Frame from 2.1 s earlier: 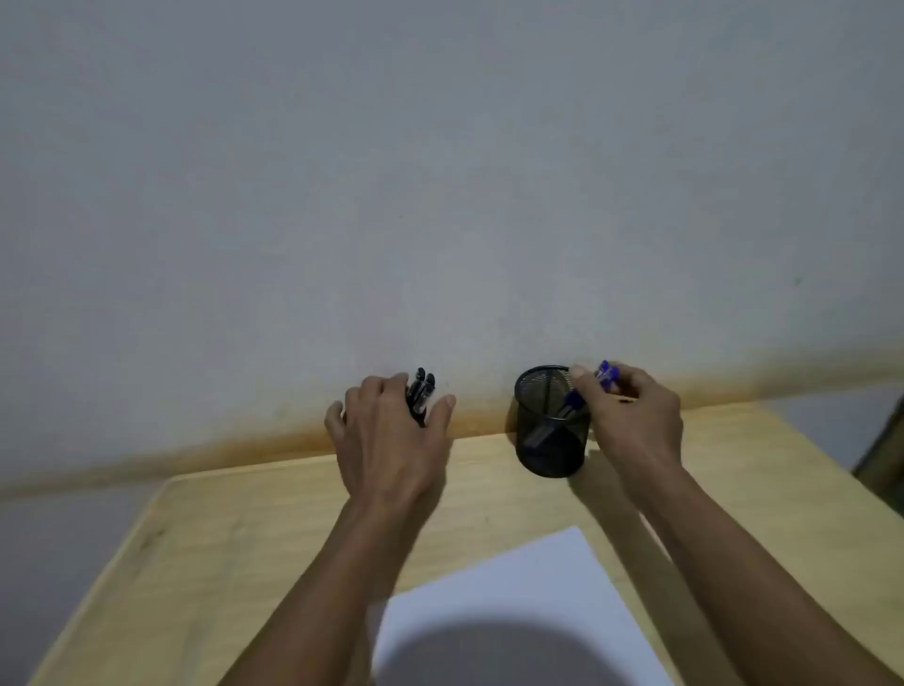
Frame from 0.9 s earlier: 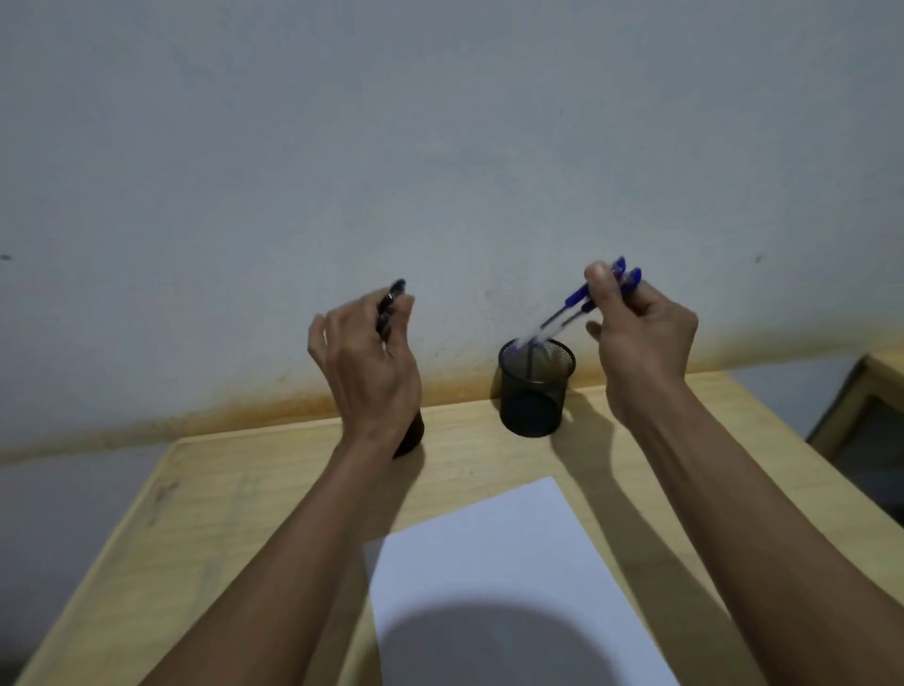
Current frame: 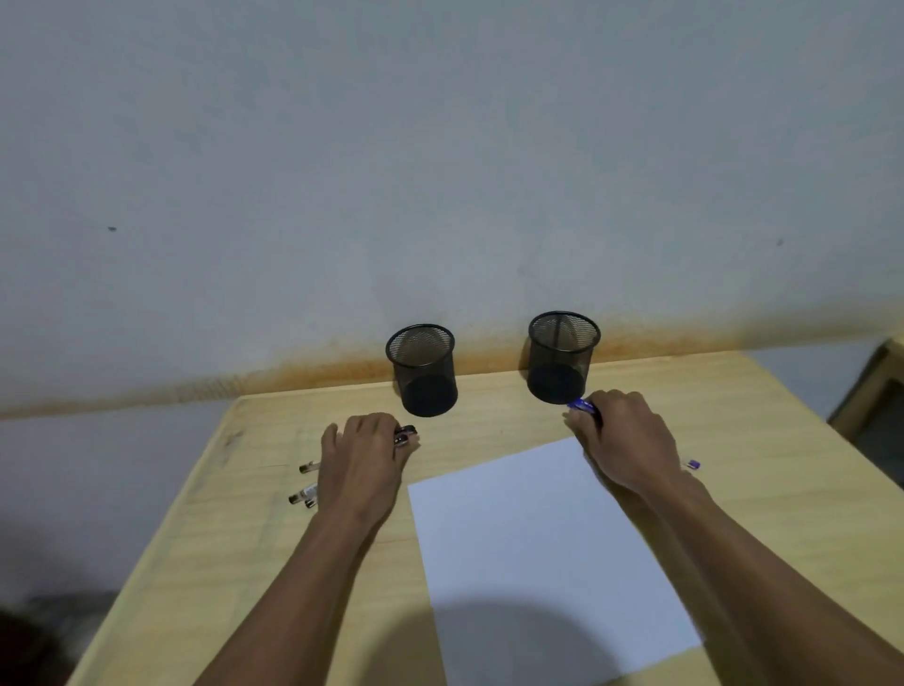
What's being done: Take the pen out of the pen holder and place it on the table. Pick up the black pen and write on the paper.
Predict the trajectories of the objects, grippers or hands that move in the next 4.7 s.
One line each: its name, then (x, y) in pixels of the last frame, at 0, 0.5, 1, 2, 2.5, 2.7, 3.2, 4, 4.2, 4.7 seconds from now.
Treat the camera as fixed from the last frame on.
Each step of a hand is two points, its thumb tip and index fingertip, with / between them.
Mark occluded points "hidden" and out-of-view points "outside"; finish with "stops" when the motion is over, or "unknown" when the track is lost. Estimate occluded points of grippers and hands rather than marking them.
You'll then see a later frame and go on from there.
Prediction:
black gel pen: (395, 440) (392, 459) (385, 461) (334, 434) (540, 488) (583, 491) (680, 429) (568, 457) (570, 458) (502, 469)
black gel pen: (395, 443) (392, 463) (367, 472) stops
black gel pen: (393, 434) (382, 432) (358, 440) stops
pair of blue gel pens: (621, 429) (633, 443) stops
clear pen cap with black clip: hidden hidden hidden hidden (475, 547) (511, 534) (391, 519) (408, 462) (396, 473) (385, 478)
left hand: (411, 435)/(395, 441) (438, 457)/(389, 424) (381, 442)/(350, 417) (352, 547)/(339, 531) (499, 550)/(494, 534) (527, 539)/(527, 538) (389, 531)/(375, 561) (395, 463)/(400, 472) (382, 478)/(385, 479) (416, 536)/(406, 508)
right hand: (575, 408)/(591, 424) (581, 421)/(591, 405) (552, 436)/(552, 415) (371, 453)/(355, 417) (509, 490)/(508, 511) (555, 486)/(548, 501) (649, 420)/(644, 432) (533, 467)/(547, 462) (535, 468)/(547, 463) (454, 491)/(457, 477)

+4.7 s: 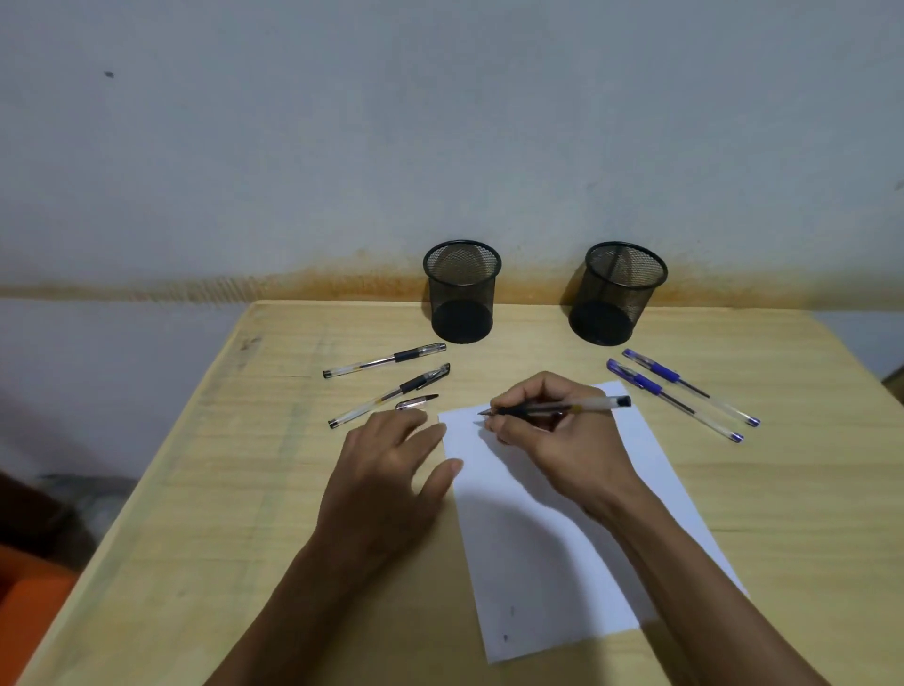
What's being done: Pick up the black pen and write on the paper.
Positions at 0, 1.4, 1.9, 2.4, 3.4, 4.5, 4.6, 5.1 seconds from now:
black gel pen: (554, 406) (518, 400) (520, 399) (525, 399) (524, 399) (587, 422) (591, 419) (610, 408)
clear pen cap with black clip: (415, 402) (415, 402) (415, 402) (415, 402) (415, 402) (421, 403) (424, 407) (480, 434)
left hand: (447, 463)/(435, 434) (447, 461)/(433, 438) (448, 459)/(432, 439) (447, 459)/(433, 439) (447, 459)/(433, 435) (401, 408)/(400, 408) (400, 408)/(401, 413) (449, 435)/(469, 440)
right hand: (495, 423)/(500, 409) (462, 413)/(477, 418) (466, 411)/(480, 417) (470, 409)/(487, 415) (470, 411)/(489, 419) (530, 419)/(534, 411) (537, 411)/(535, 408) (548, 407)/(567, 414)

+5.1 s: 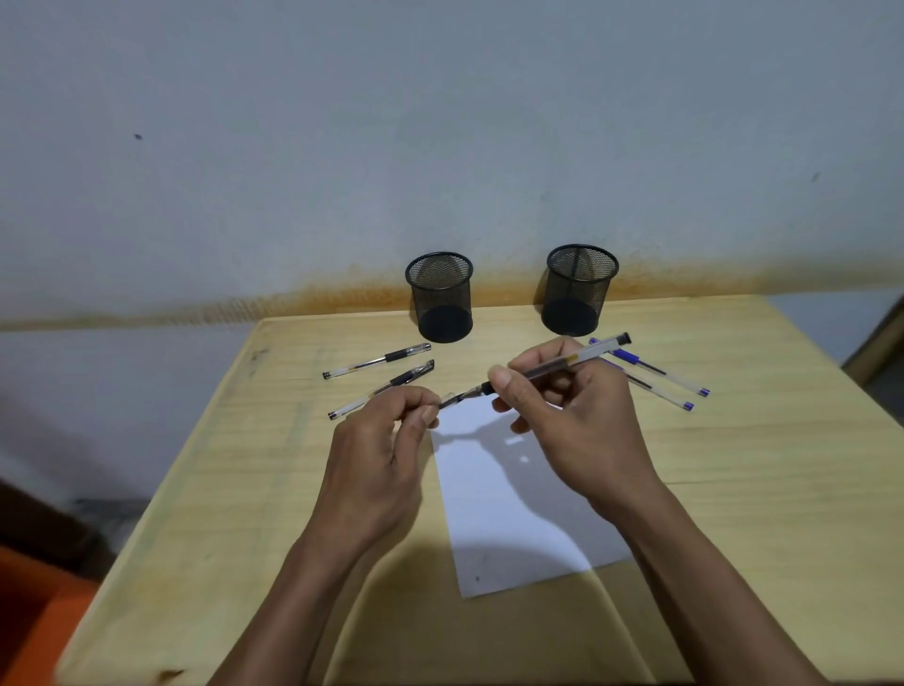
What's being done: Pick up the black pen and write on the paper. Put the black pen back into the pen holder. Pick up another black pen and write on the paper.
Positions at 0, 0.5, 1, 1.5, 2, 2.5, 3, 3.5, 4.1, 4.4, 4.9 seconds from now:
black gel pen: (544, 368) (535, 370) (494, 362) (493, 362) (495, 222) (466, 266) (460, 264) (451, 281) stops
black gel pen: (381, 390) (381, 390) (381, 390) (381, 390) (381, 390) (381, 390) (381, 390) (381, 390) (372, 391) (421, 342) (513, 358)
clear pen cap with black clip: (448, 402) (467, 408) (455, 393) (477, 357) (536, 203) (477, 242) (470, 247) stops
clear pen cap with black clip: (421, 369) (421, 369) (421, 369) (421, 369) (421, 369) (421, 369) (421, 369) (421, 369) (424, 385) (426, 395) (462, 401)
left hand: (422, 405)/(439, 408) (452, 414)/(466, 413) (440, 391)/(447, 418) (471, 384)/(459, 386) (453, 289)/(398, 261) (456, 283)/(406, 261) (457, 283)/(409, 261) (427, 296)/(389, 268) (370, 418)/(343, 387) (399, 389)/(371, 353) (477, 399)/(479, 386)
right hand: (496, 372)/(511, 376) (488, 380)/(500, 379) (536, 374)/(537, 329) (495, 366)/(493, 345) (506, 206)/(508, 214) (458, 251)/(468, 262) (453, 257)/(470, 259) (487, 275)/(487, 267) (388, 391)/(379, 386) (422, 332)/(416, 334) (498, 356)/(494, 357)

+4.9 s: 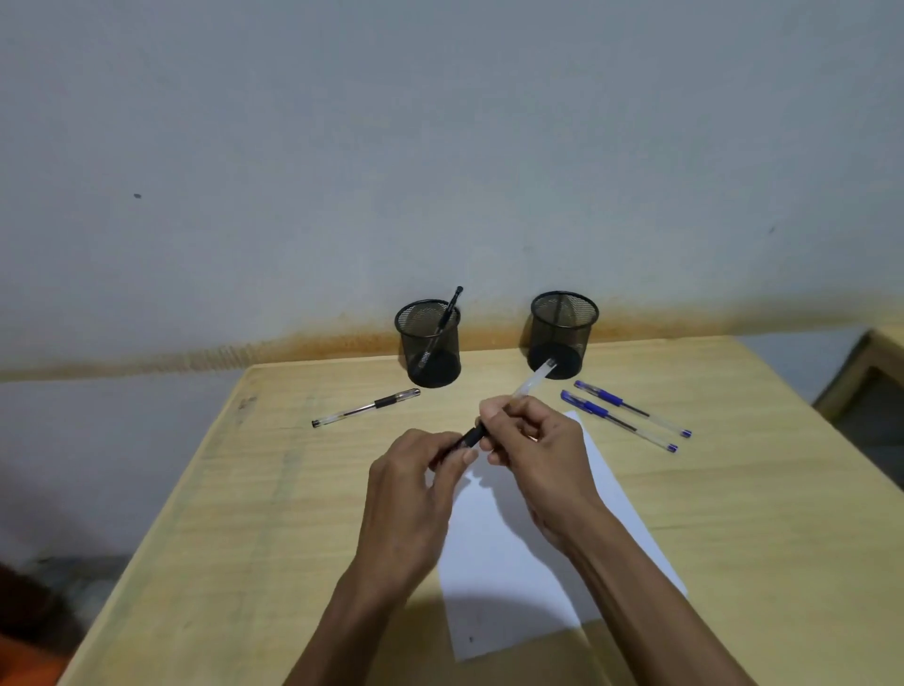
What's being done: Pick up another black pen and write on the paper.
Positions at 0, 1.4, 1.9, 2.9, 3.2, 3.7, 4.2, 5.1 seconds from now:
black gel pen: (501, 407) (556, 436) (566, 433) (502, 424) (498, 429) (500, 429) (503, 426) (512, 424)
clear pen cap with black clip: (452, 450) (381, 428) (366, 429) stops
left hand: (467, 449)/(469, 435) (377, 423)/(377, 438) (436, 477)/(430, 443) (438, 481)/(426, 458) stops
right hand: (486, 406)/(483, 406) (504, 446)/(518, 442) (505, 450)/(515, 444) (452, 443)/(462, 439) (449, 443)/(458, 443) (451, 446)/(463, 448) (456, 444)/(467, 444) (463, 443)/(473, 440)

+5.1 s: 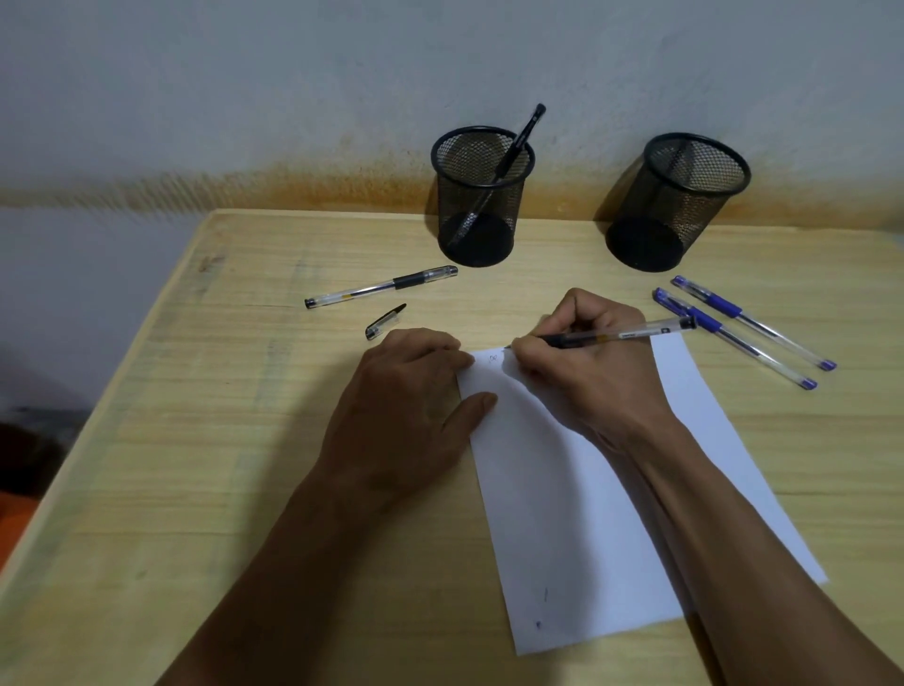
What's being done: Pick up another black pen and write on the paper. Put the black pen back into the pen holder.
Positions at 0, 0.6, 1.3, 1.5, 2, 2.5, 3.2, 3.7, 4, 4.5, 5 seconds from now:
black gel pen: (605, 335) (628, 338) (772, 383) (745, 383) (730, 354) (627, 329) (626, 272) (577, 96) (531, 148) (522, 157) (510, 177)
clear pen cap with black clip: (384, 321) (389, 316) (541, 391) (573, 402) (589, 406) (538, 391) (700, 208) (646, 45) (559, 114) (546, 122) (544, 127)
left hand: (485, 396)/(463, 360) (383, 315)/(381, 322) (500, 390)/(543, 387) (526, 401)/(567, 397) (562, 394)/(591, 399) (510, 388)/(538, 414) (478, 271)/(474, 275) (508, 170)/(424, 131) (511, 168)/(450, 131) (511, 171)/(461, 136) (471, 198)/(406, 155)
right hand: (522, 351)/(538, 349) (549, 340)/(557, 323) (684, 370)/(709, 391) (689, 387)/(702, 401) (665, 359)/(724, 349) (693, 366)/(789, 319) (642, 241)/(704, 162) (632, 34)/(640, 42) (547, 102)/(550, 125) (531, 122)/(538, 136) (565, 175)/(570, 167)

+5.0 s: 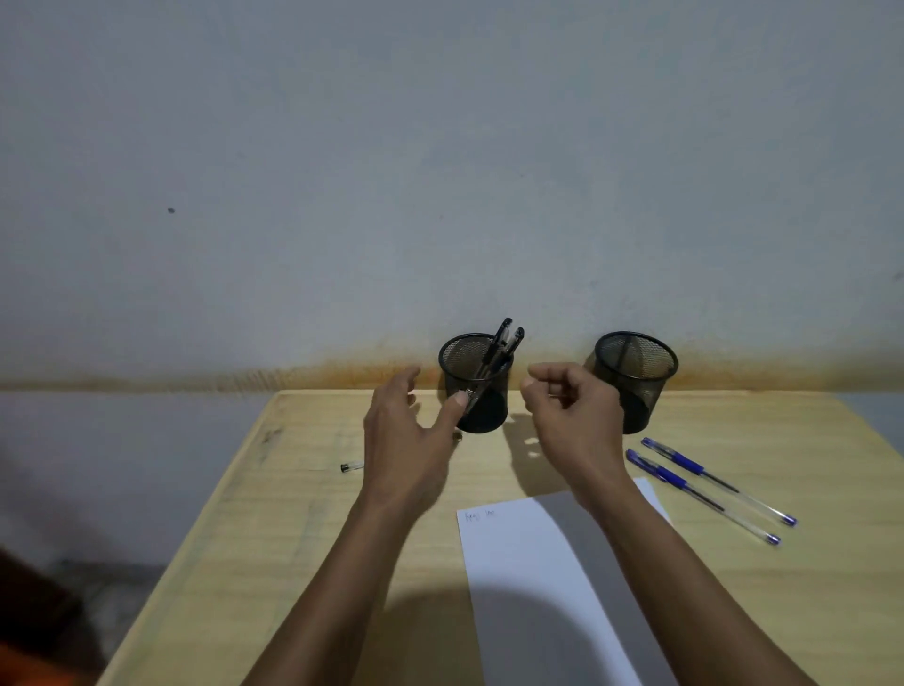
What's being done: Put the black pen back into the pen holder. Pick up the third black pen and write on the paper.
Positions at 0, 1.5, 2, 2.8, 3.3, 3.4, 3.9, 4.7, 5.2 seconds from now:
black gel pen: (353, 467) (560, 466) (676, 452) (611, 481) (608, 483) (591, 498) (573, 498) stops
clear pen cap with black clip: hidden (494, 515) (417, 492) (429, 461) (418, 461) stops
left hand: (462, 394)/(418, 363) (495, 516)/(503, 508) (411, 501)/(417, 521) (414, 458)/(420, 474) (482, 522)/(479, 495) (486, 535)/(483, 507) (486, 539)/(475, 520) stops
right hand: (529, 376)/(531, 371) (526, 470)/(522, 476) (634, 446)/(632, 453) (578, 481)/(572, 485) (552, 498)/(557, 492) (532, 505)/(538, 495) (513, 506)/(525, 508) (513, 506)/(526, 513) (518, 508)/(534, 515)

